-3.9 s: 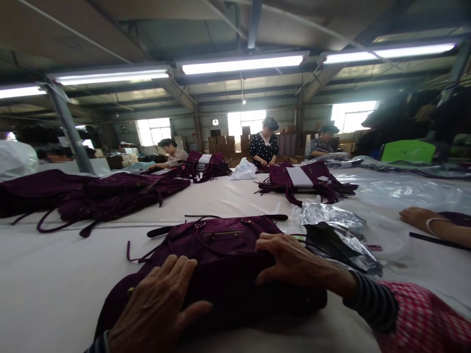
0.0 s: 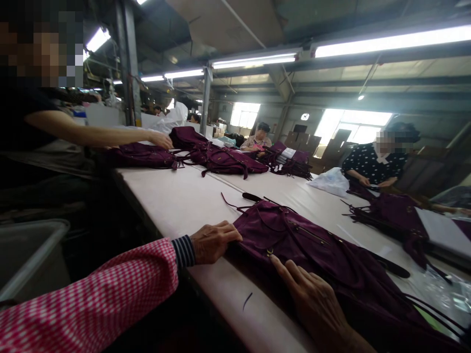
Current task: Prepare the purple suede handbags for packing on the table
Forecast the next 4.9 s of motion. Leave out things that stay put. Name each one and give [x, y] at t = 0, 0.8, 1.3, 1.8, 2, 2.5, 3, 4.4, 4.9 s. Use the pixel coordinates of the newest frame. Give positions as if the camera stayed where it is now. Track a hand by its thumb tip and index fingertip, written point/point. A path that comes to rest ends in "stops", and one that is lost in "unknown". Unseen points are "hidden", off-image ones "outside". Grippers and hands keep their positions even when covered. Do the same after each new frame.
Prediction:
purple suede handbag: [316, 270] [320, 278] [338, 293] [318, 257] [319, 260] [314, 255] [317, 261] [360, 269] [331, 254]
left hand: [227, 245]/[242, 242] [217, 243]/[230, 243] [365, 242]/[335, 232] [352, 287]/[341, 290] [382, 335]/[379, 313] [358, 317]/[394, 332] [365, 333]/outside outside/[430, 334] [384, 289]/[377, 284]
right hand: [300, 282]/[274, 260] [288, 305]/[270, 287] [263, 300]/[269, 305] [324, 330]/[313, 308] outside outside outside unknown

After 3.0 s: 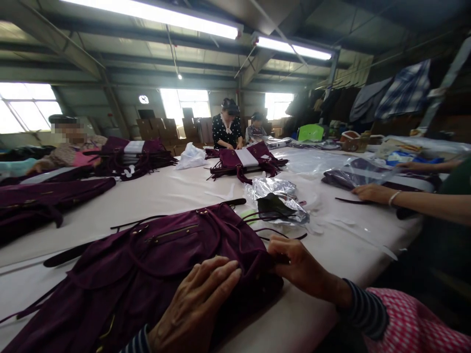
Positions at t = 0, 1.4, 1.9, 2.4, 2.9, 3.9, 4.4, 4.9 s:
purple suede handbag: [162, 279] [198, 243] [183, 245] [178, 252] [175, 246] [181, 241] [171, 245] [183, 243]
left hand: [217, 295]/[243, 275] [262, 225]/[245, 238] [231, 224]/[228, 224] [227, 217]/[226, 227] [221, 214]/[211, 223] [212, 208]/[207, 211] [216, 202]/[211, 208] [227, 205]/[222, 204]

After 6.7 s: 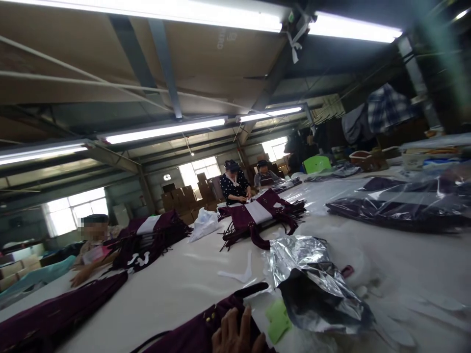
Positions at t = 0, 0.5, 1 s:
purple suede handbag: [199, 338] outside outside
left hand: [251, 337]/[246, 308] [270, 343]/[272, 346] outside

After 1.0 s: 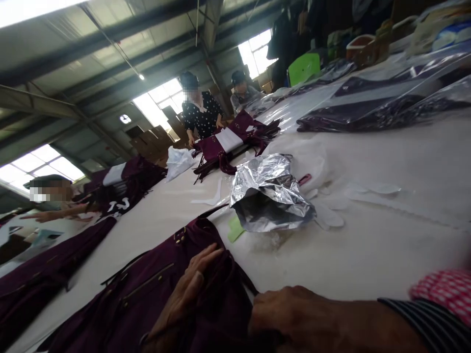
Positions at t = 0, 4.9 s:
purple suede handbag: [155, 304] outside
left hand: [204, 267]/[219, 254] outside/[220, 324]
right hand: outside [233, 322]/[227, 304]

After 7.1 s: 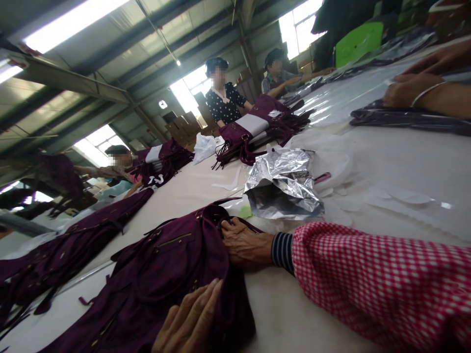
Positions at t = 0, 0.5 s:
purple suede handbag: [166, 286] [154, 299]
right hand: [222, 255]/[223, 248] [236, 268]/[235, 266]

